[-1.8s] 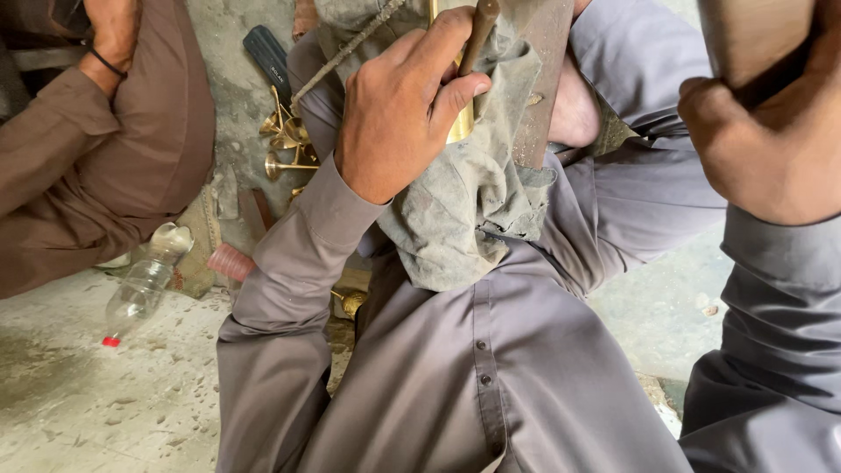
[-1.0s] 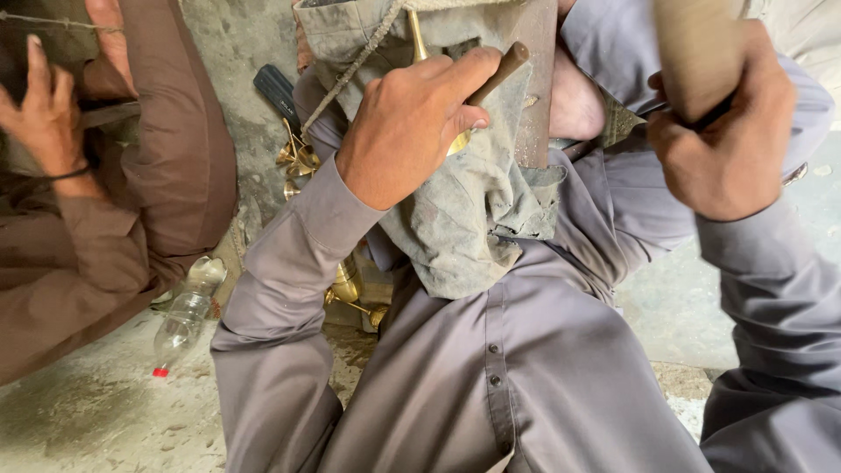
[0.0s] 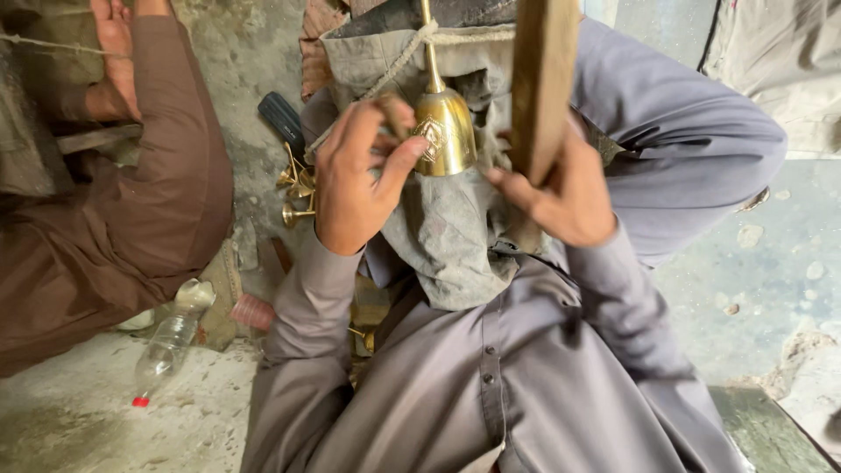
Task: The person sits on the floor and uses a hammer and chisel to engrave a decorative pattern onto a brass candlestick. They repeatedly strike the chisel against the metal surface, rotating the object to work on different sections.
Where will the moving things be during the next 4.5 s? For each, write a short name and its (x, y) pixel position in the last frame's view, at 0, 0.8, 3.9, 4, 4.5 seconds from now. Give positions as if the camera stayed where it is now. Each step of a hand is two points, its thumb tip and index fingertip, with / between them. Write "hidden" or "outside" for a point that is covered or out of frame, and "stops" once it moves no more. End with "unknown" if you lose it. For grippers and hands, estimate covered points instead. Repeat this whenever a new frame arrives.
wooden mallet block: (543, 81) (494, 29) hidden (330, 123) (296, 203)
metal chisel: (394, 122) (337, 126) (384, 144) (386, 148) (391, 155)
left hand: (424, 137)/(406, 108) (362, 136)/(341, 108) (396, 152)/(386, 151) (395, 153)/(387, 149) (427, 176)/(409, 152)
right hand: (498, 177)/(517, 120) (482, 130)/(524, 60) unknown

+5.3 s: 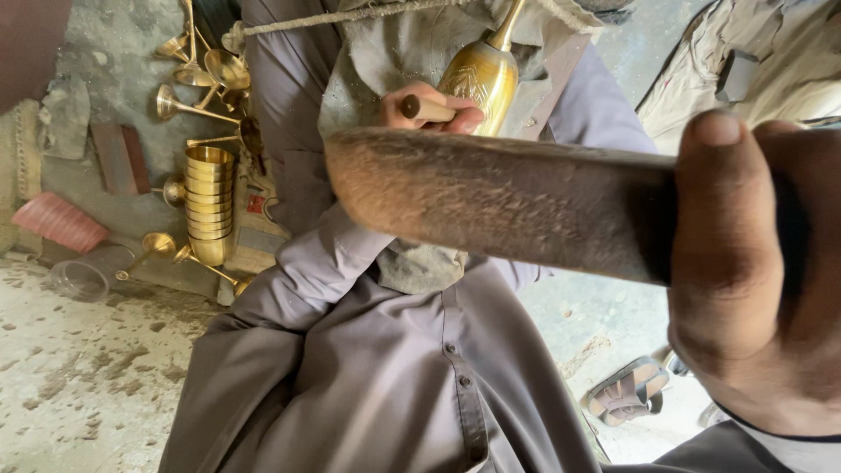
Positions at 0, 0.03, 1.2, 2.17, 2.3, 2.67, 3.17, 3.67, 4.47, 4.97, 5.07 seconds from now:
wooden mallet block: (532, 204) (539, 198) hidden (662, 199) (609, 209) (697, 190) (739, 172) (778, 144) (686, 69) stops
metal chisel: (431, 110) (432, 112) (493, 102) (590, 143) (581, 157) (624, 101) (626, 88) (538, 60) (523, 76) (514, 85) (513, 86)
left hand: (478, 115)/(452, 98) (478, 116)/(454, 98) (517, 122)/(498, 88) (562, 121)/(560, 119) (556, 120)/(562, 117) (574, 113)/(628, 79) (581, 103)/(601, 82) (551, 91)/(537, 37) (551, 103)/(531, 62) (536, 105)/(513, 82) (537, 107)/(513, 87)
right hand: (703, 163)/(699, 79) (705, 162)/(703, 79) (752, 143)/(767, 89) (587, 215)/(626, 196) (585, 228)/(614, 210) (624, 217)/(698, 196) (686, 192)/(753, 139) (714, 187)/(764, 128) (795, 118)/(799, 25) (782, 134)/(797, 52) (774, 137)/(790, 60)

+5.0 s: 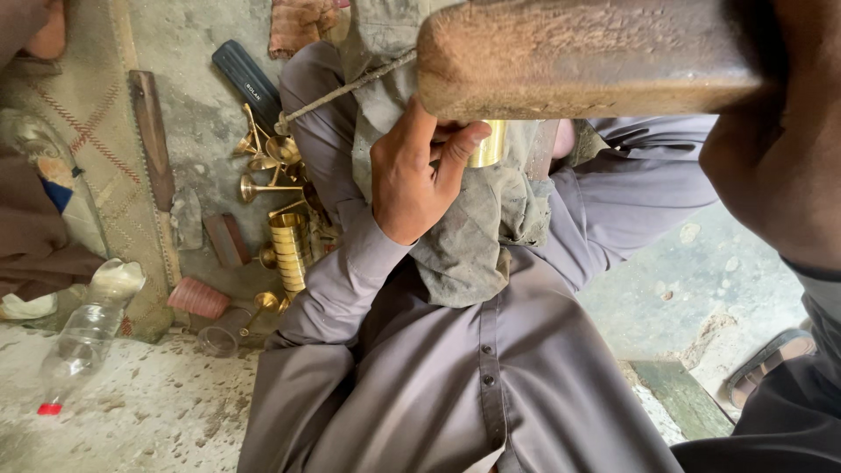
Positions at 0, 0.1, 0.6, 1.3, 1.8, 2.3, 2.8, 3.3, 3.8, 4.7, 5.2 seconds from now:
wooden mallet block: (605, 59) (604, 55) (630, 79) (678, 135) (689, 110) (508, 66) (546, 75) (592, 55) (578, 44) (661, 70) (593, 46)
metal chisel: (460, 118) (461, 119) (500, 114) (560, 127) (451, 114) (442, 134) (471, 129) (502, 123) (510, 124) (516, 123) (518, 117)
left hand: (484, 131)/(461, 115) (487, 131)/(464, 119) (514, 134)/(504, 91) (532, 141)/(572, 111) (483, 134)/(461, 111) (471, 138)/(455, 124) (474, 137)/(454, 128) (511, 153)/(503, 120) (520, 156)/(516, 121) (523, 155)/(507, 125) (522, 151)/(517, 116)
right hand: (743, 89)/(699, 14) (741, 92)/(704, 19) (744, 108)/(730, 45) (708, 163)/(719, 139) (721, 133)/(758, 96) (664, 63)/(652, 16) (670, 90)/(675, 40) (705, 112)/(744, 38) (660, 113)/(684, 52) (649, 106)/(675, 57) (675, 116)/(698, 52)

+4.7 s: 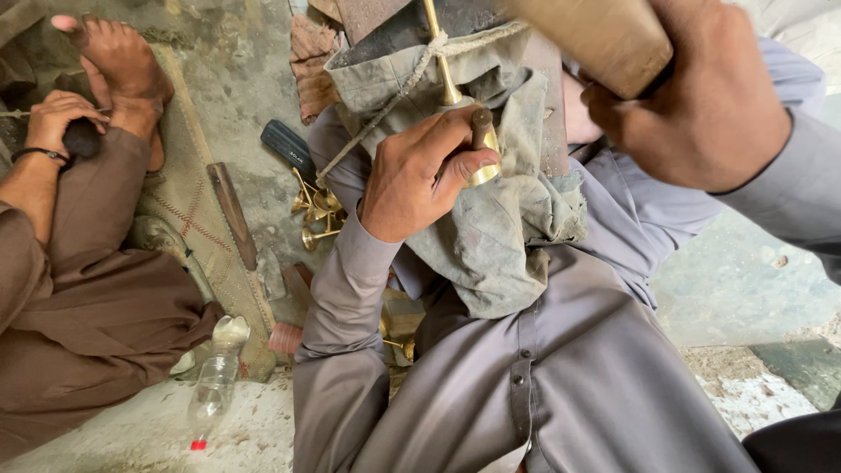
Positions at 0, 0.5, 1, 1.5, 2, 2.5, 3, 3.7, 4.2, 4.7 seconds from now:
wooden mallet block: (598, 33) (516, 38) (515, 59) (567, 30) (486, 46) (543, 53) (536, 46) (525, 42) (513, 83) (506, 88)
metal chisel: (480, 129) (476, 124) (466, 131) (463, 124) (461, 126) (394, 122) (433, 133) (429, 139) (440, 148) (443, 151)
left hand: (495, 156)/(473, 133) (490, 154)/(476, 123) (491, 155)/(469, 131) (486, 153)/(458, 131) (487, 153)/(471, 122) (448, 139)/(416, 112) (468, 149)/(444, 124) (466, 146)/(447, 140) stops
right hand: (608, 69)/(599, 17) (642, 70)/(622, 4) (636, 71)/(636, 6) (600, 82)/(612, 3) (595, 95)/(604, 27) (650, 94)/(646, 32) (670, 61)/outside (641, 90)/(634, 29) (644, 97)/(630, 38) (652, 90)/(627, 22)

